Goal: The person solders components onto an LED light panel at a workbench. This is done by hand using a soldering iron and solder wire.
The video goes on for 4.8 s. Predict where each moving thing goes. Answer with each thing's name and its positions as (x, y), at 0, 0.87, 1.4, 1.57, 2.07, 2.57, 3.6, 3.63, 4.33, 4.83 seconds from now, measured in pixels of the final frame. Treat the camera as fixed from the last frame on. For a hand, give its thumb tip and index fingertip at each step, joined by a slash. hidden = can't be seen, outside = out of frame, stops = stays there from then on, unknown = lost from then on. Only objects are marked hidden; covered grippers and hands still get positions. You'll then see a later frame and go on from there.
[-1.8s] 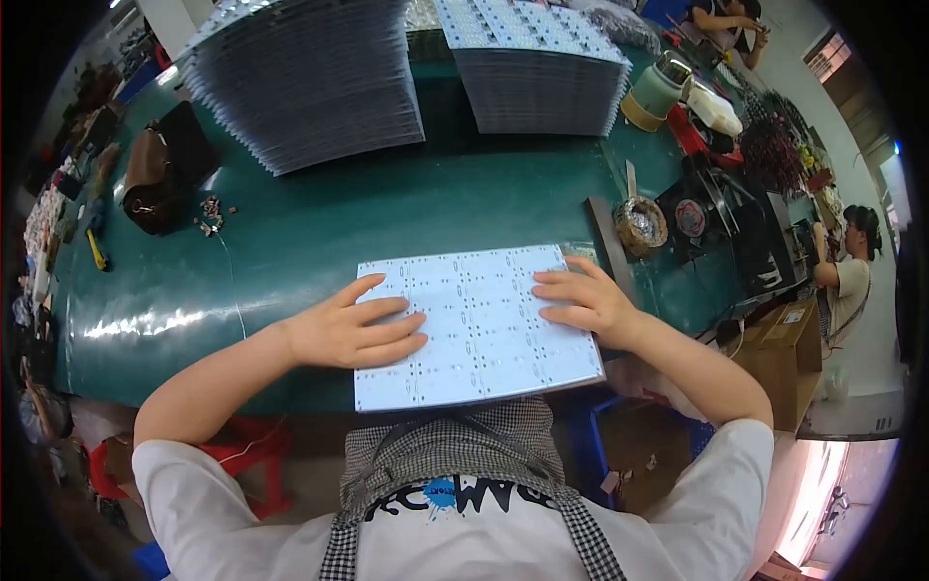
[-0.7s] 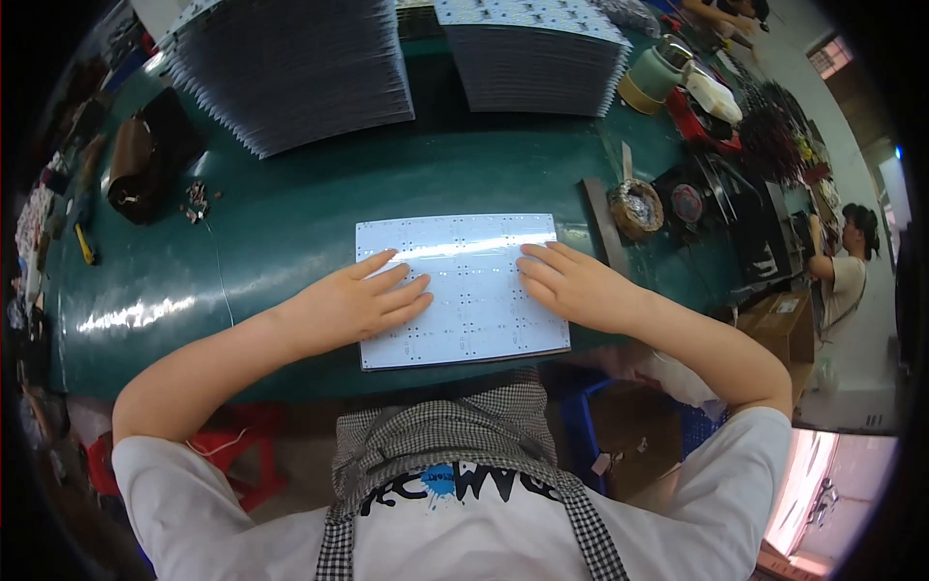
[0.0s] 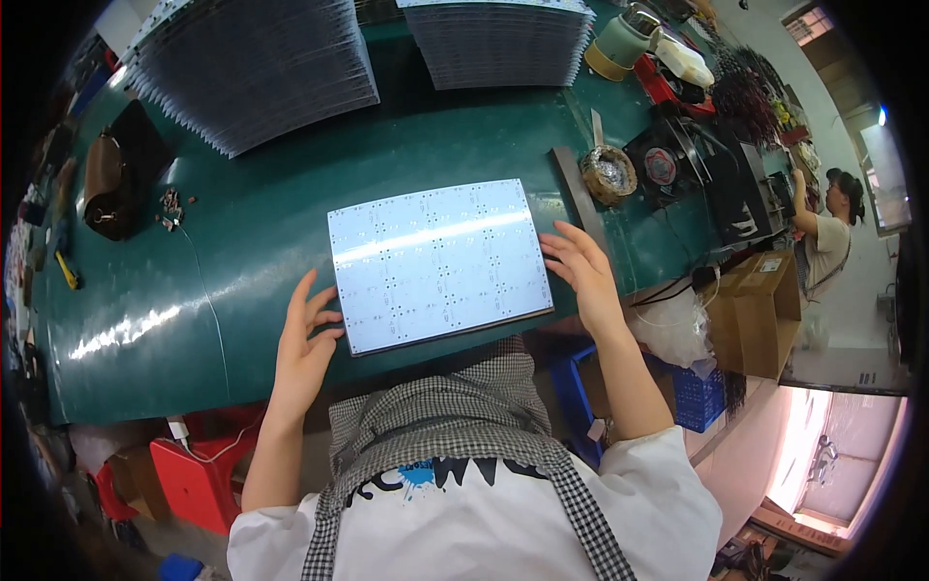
dark flat metal bar: (581, 203) (579, 197) (585, 222) (530, 247) (464, 258) stops
left hand: (328, 344)/(315, 273) (406, 319)/(419, 290) (409, 317)/(424, 290) (411, 314)/(424, 287) (418, 313)/(426, 289) (413, 315)/(422, 290) (402, 318)/(414, 285) (401, 318)/(414, 285) (233, 371)/(223, 368) (331, 413)/(329, 415)
right hand: (562, 249)/(553, 224) (579, 220)/(597, 188) (586, 217)/(586, 185) (529, 242)/(534, 202) (463, 255)/(466, 214) (466, 268)/(484, 222) (472, 349)/(487, 303) (471, 349)/(485, 303) (491, 347)/(484, 337) (328, 360)/(298, 357)

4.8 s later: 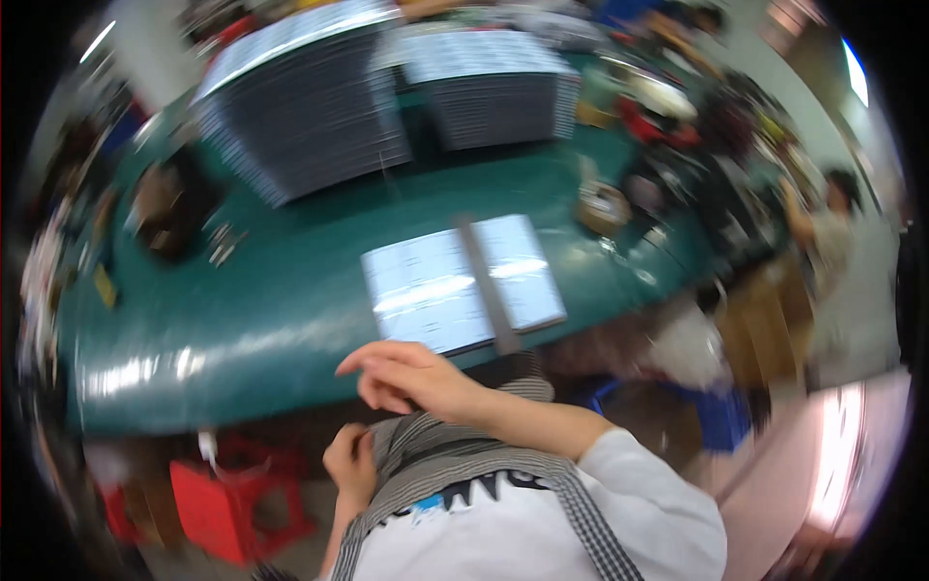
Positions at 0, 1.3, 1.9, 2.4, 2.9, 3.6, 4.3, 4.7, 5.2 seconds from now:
soldering iron: hidden (688, 190) (700, 168) (701, 215) (684, 218) (720, 264) (690, 220) (707, 259) (650, 261)
left hand: (365, 432)/(364, 433) (288, 335)/(283, 328) (301, 343)/(293, 339) (305, 340)/(295, 336) (305, 343)/(297, 336) (306, 333)/(302, 325) (319, 325)/(311, 321) (306, 326)/(295, 317) (313, 339)/(312, 336)
right hand: (371, 360)/(343, 363) (690, 187)/(679, 185) (692, 154)/(686, 157) (702, 198)/(695, 196) (679, 212)/(680, 197) (736, 276)/(725, 260) (692, 207)/(685, 205) (715, 258)/(710, 242) (639, 246)/(639, 229)

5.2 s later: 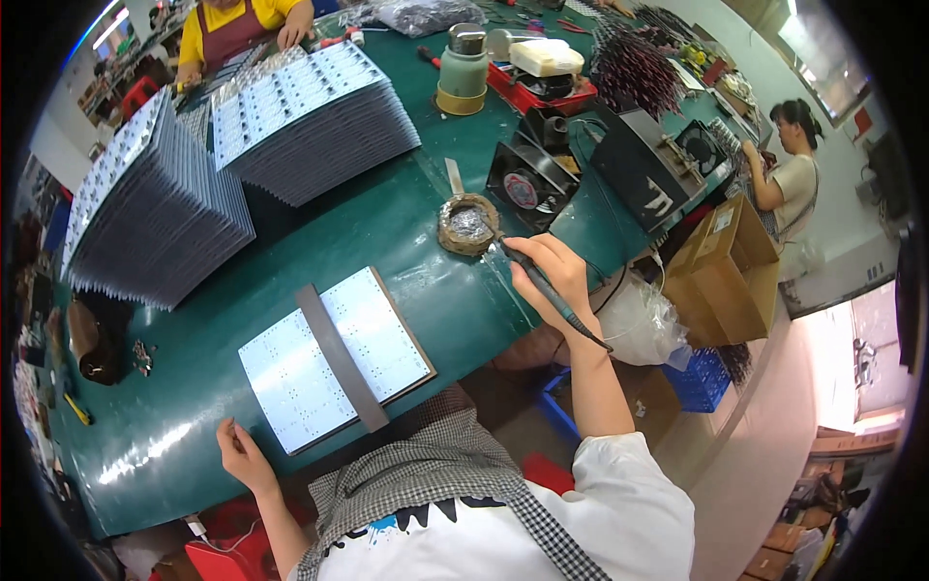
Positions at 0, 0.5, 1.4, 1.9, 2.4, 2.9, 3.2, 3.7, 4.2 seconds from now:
soldering iron: (537, 279) (548, 251) (517, 287) (477, 287) (457, 278) (429, 332) (441, 313) (456, 280) (449, 283)
left hand: (234, 425)/(233, 421) (215, 419)/(215, 411) (112, 436)/(108, 426) (346, 298)/(342, 299) (366, 308)/(365, 296) (365, 313)/(361, 306) (364, 306)/(363, 294) (363, 294)/(357, 296) (366, 294)/(360, 295)
right hand: (520, 264)/(515, 245) (546, 239)/(535, 233) (520, 280)/(517, 262) (462, 277)/(457, 269) (444, 267)/(437, 252) (411, 362)/(402, 331) (421, 342)/(419, 294) (446, 259)/(437, 265) (428, 266)/(428, 271)

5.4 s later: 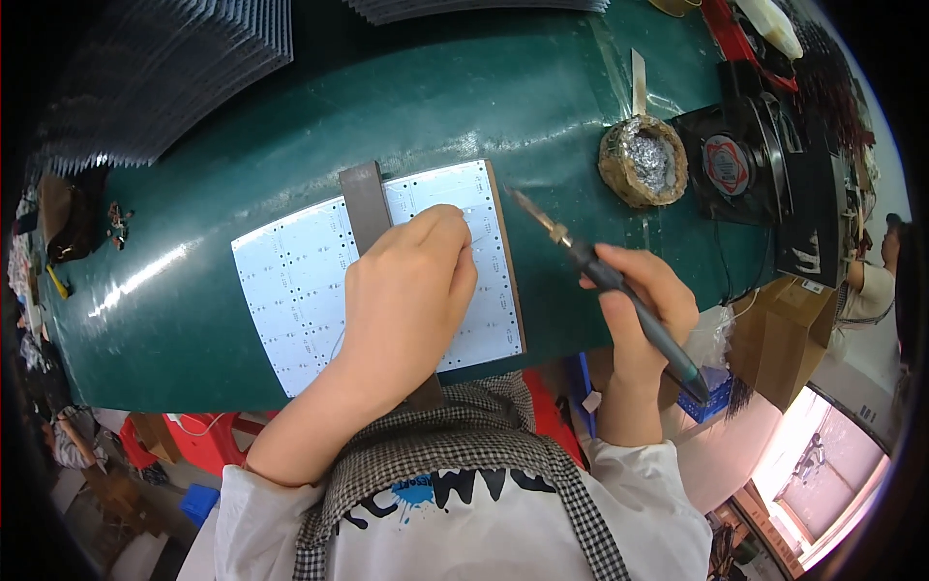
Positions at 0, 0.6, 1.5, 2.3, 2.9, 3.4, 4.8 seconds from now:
soldering iron: (610, 283) (594, 304) (600, 338) (595, 339) (591, 341) (600, 360) (591, 380)
thin solder wire: (338, 343) (343, 339) (348, 365) (359, 362) (358, 361) (360, 375) (368, 377)
left hand: (460, 250)/(452, 248) (463, 241)/(459, 239) (471, 291)/(472, 281) (468, 281)/(472, 268) (474, 278)/(470, 273) (478, 314)/(476, 306) (483, 316)/(480, 308)
right hand: (593, 287)/(603, 248) (589, 289)/(584, 268) (602, 326)/(597, 304) unknown

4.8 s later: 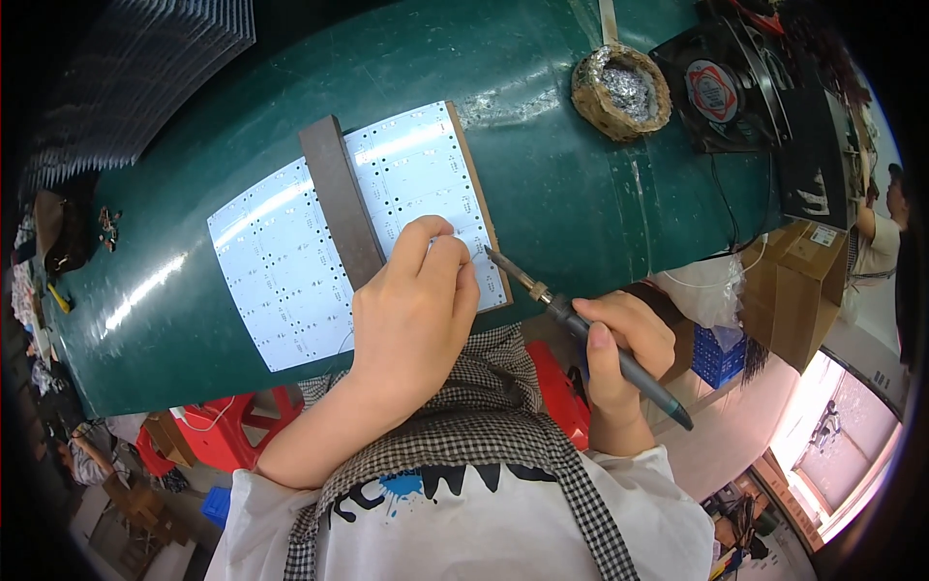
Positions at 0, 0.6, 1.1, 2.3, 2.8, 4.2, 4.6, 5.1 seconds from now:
soldering iron: (586, 331) (602, 345) (587, 358) (653, 286) (526, 212) (509, 255) (504, 264) (514, 264)
left hand: (463, 269)/(457, 260) (471, 311)/(467, 300) (469, 300)/(468, 292) (456, 306)/(451, 300) (348, 174)/(342, 168) (355, 204)/(349, 199) (366, 216)/(359, 212) (357, 226)/(351, 219)
right hand: (586, 325)/(583, 301) (603, 340)/(599, 315) (586, 354)/(584, 331) (640, 291)/(656, 267) (534, 208)/(527, 180) (497, 229)/(488, 208) (485, 240)/(476, 220) (506, 248)/(497, 223)

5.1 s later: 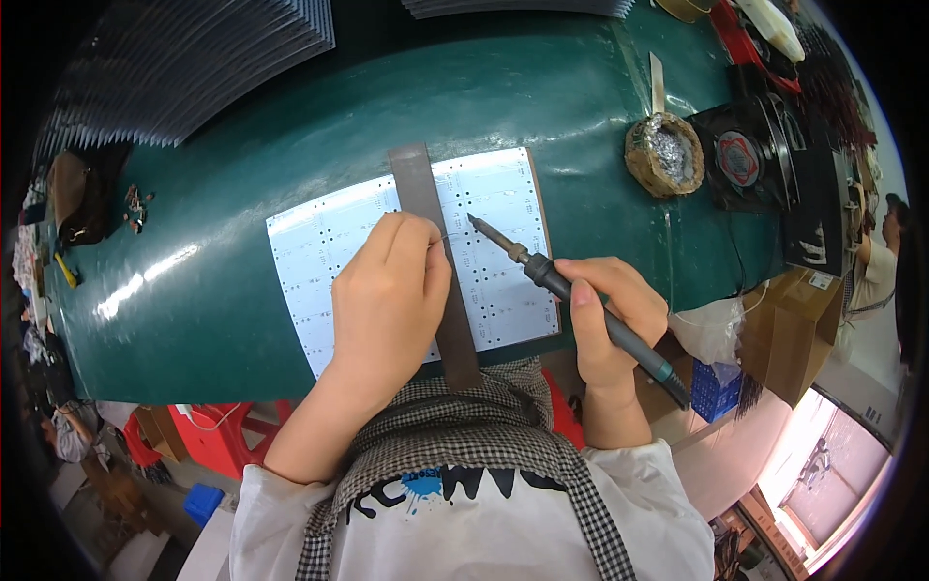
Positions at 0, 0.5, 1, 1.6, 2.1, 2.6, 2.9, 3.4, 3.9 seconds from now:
soldering iron: (576, 299) (557, 273) (577, 298) (566, 332) (566, 335) (568, 347) (573, 347) stops
left hand: (432, 250)/(429, 243) (432, 253)/(429, 240) (433, 260)/(432, 248) (442, 275)/(436, 265) (441, 273)/(435, 262) (451, 276)/(443, 272) (441, 286)/(442, 278) (437, 290)/(440, 281) (441, 307)/(440, 295)
right hand: (570, 285)/(566, 263) (549, 262)/(547, 243) (575, 288)/(572, 268) (560, 323)/(557, 304) (557, 327)/(553, 304) (557, 339)/(555, 317) stops

